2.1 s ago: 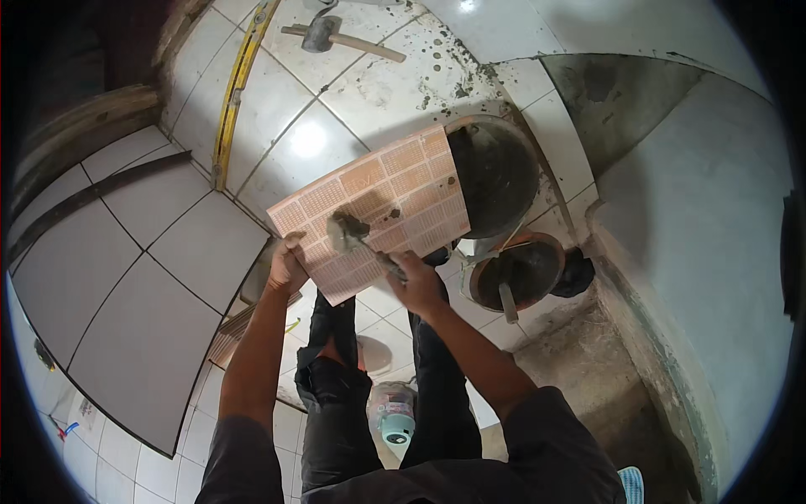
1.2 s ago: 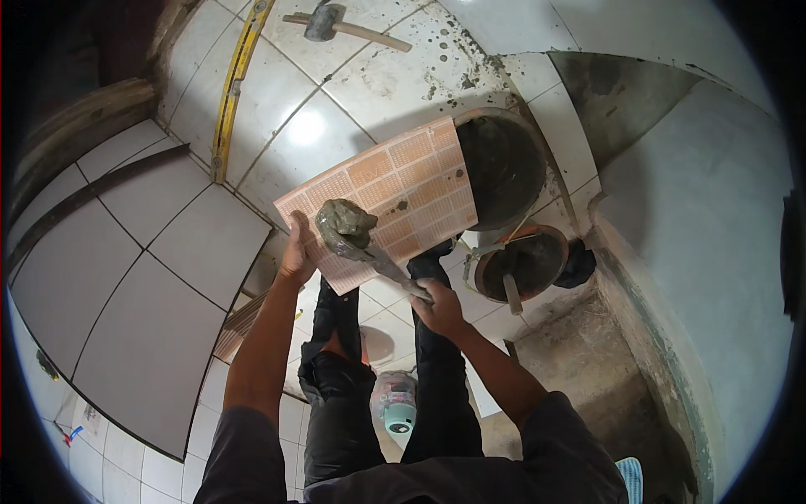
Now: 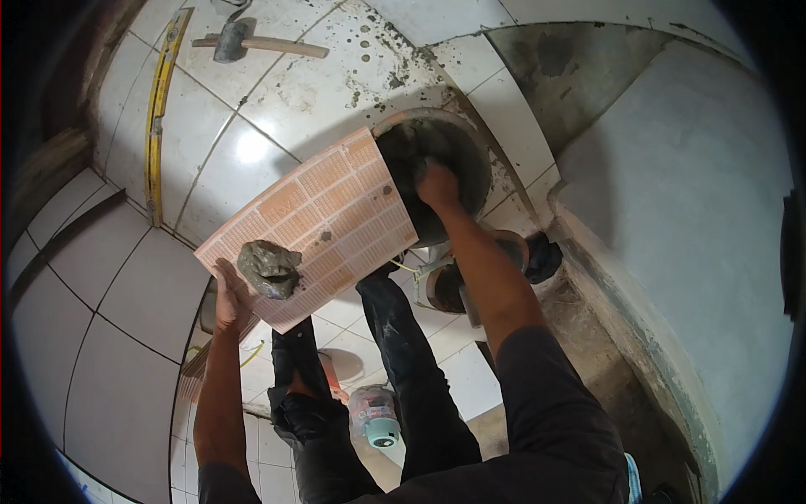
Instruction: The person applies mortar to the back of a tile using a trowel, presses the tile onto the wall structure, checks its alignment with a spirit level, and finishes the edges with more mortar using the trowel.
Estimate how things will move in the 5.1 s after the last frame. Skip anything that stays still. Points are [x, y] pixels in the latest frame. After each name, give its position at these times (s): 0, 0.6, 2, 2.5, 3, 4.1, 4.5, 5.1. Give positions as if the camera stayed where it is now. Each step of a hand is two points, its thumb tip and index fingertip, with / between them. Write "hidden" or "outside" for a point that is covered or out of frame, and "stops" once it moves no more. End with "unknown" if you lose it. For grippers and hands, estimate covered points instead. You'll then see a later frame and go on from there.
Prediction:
mortar-covered trowel: [422, 168] [419, 157] [448, 199] [424, 176] [425, 164] [342, 264] [378, 253] [444, 207]
left hand: [212, 268]/[226, 254] [216, 263]/[242, 248] [217, 261]/[236, 245] stops
right hand: [419, 174]/[428, 166] [420, 181]/[433, 171] [454, 223]/[470, 210] [424, 178]/[432, 179] [413, 168]/[416, 172] [374, 286]/[378, 275] [407, 283]/[416, 272] [448, 236]/[461, 222]

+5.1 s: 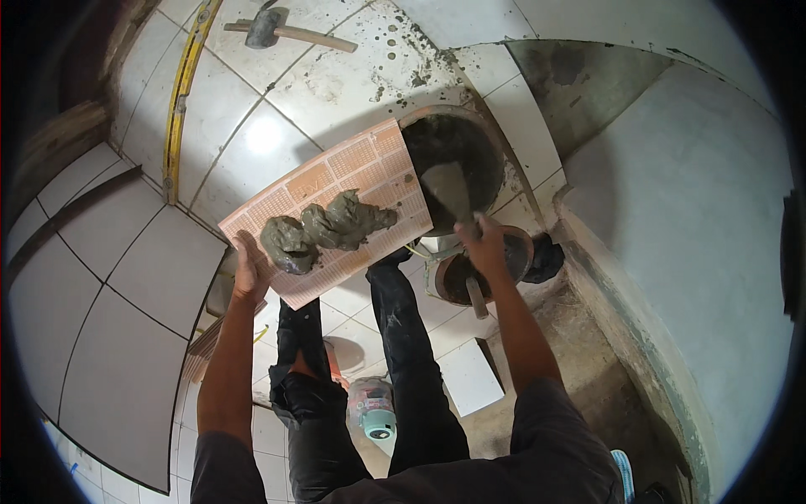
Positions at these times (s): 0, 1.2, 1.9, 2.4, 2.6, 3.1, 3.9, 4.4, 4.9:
mortar-covered trowel: [455, 199] [432, 162] [421, 191] [387, 236] [425, 233] [442, 161] [442, 138] [454, 162] [376, 226]
right hand: [458, 227]/[470, 215] [424, 163]/[435, 162] [429, 218]/[441, 201] [404, 270]/[415, 259] [425, 265]/[436, 256] [437, 177]/[440, 179] [432, 156]/[433, 165] [447, 191]/[457, 186] [394, 262]/[404, 252]

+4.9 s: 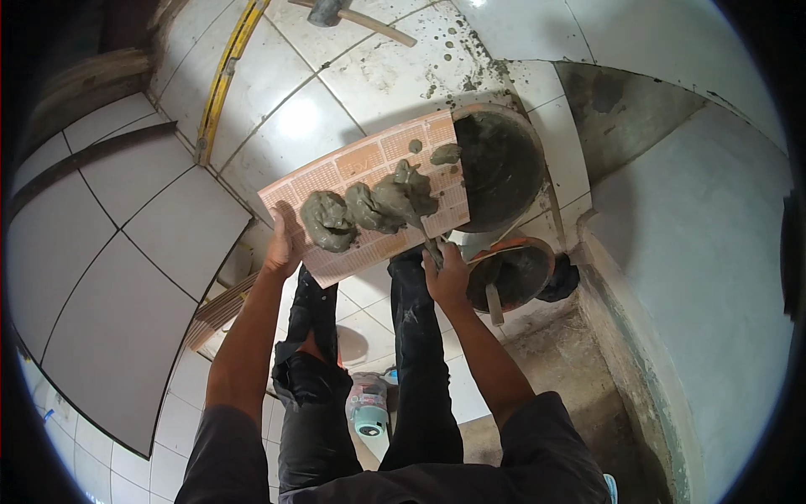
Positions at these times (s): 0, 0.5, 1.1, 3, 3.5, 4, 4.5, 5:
white ceramic tile with terracotta back: [369, 197] [367, 197] [368, 197] [359, 226] outside hidden hidden hidden
mortar-covered trowel: [413, 217] [369, 244] [367, 255] [493, 268] [527, 313] stops
left hand: [271, 206]/[303, 197] [272, 207]/[305, 197] [273, 206]/[306, 199] [298, 268]/[305, 247] outside unknown
right hand: [426, 255]/[437, 247] [385, 281]/[397, 265] [405, 293]/[398, 274] [478, 267]/[489, 260] [501, 454]/[524, 430] unknown

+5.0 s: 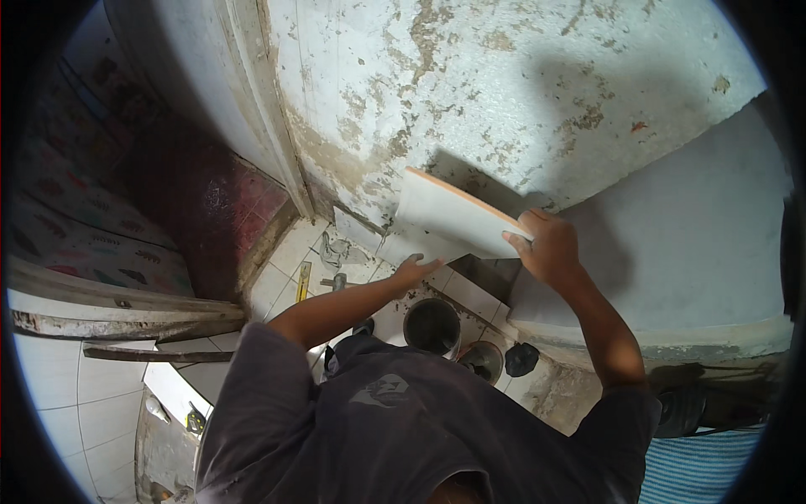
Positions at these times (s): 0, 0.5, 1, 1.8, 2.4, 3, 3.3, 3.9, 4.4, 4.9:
white ceramic tile with terracotta back: [460, 220] [465, 204] [466, 200] [462, 196] [465, 193] [463, 201] [457, 198] [460, 200] stops
left hand: [441, 257]/[421, 258] [442, 238]/[427, 232] [440, 217]/[441, 221] [439, 208]/[438, 220] [438, 206]/[445, 215] [431, 206]/[440, 210] [430, 204]/[434, 211] [434, 204]/[440, 208] [438, 201]/[442, 205] [439, 197]/[441, 203]
right hand: [508, 238]/[525, 231] [514, 214]/[528, 204] [512, 211]/[530, 206] [510, 206]/[525, 196] [506, 201]/[525, 188] [521, 222]/[540, 228] [517, 218]/[528, 223] [518, 216]/[529, 233] [520, 220]/[531, 227] [521, 221]/[537, 228]

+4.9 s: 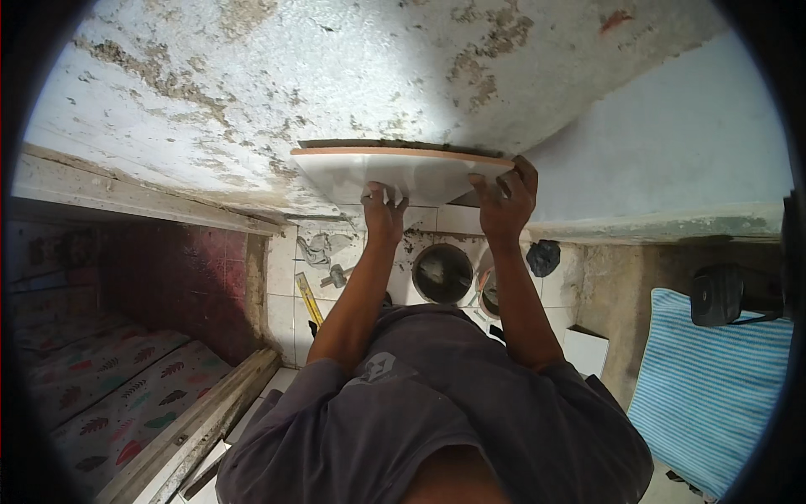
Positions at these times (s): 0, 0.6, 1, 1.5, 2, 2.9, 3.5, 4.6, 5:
right hand: [472, 174]/[496, 171] [478, 173]/[494, 162] [476, 173]/[493, 161] [473, 175]/[495, 173] [473, 174]/[493, 167] [473, 172]/[495, 167] [474, 168]/[496, 162] stops

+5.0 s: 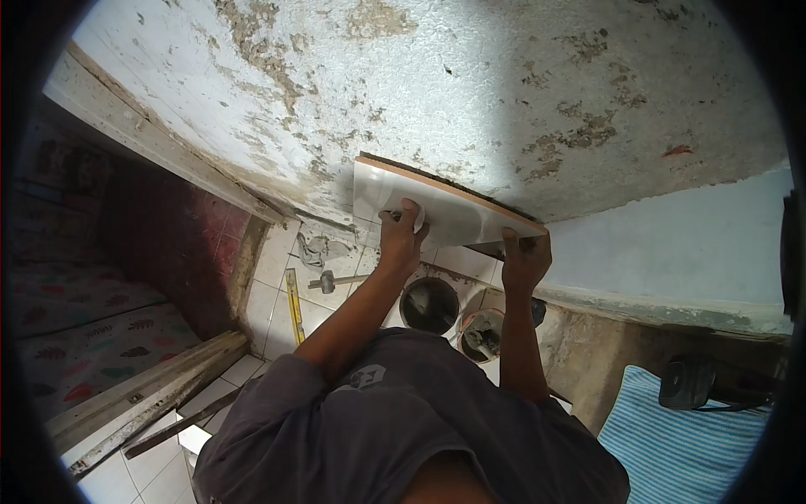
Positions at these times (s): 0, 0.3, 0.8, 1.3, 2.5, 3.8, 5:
white ceramic tile with terracotta back: [437, 210] [436, 210] [438, 208] [436, 200] [434, 199] [432, 200] [428, 192]
left hand: [405, 197]/[405, 202] [403, 197]/[407, 200] [408, 196]/[406, 200] [420, 189]/[402, 202] [411, 195]/[388, 212] [410, 200]/[385, 218] [391, 186]/[386, 200]

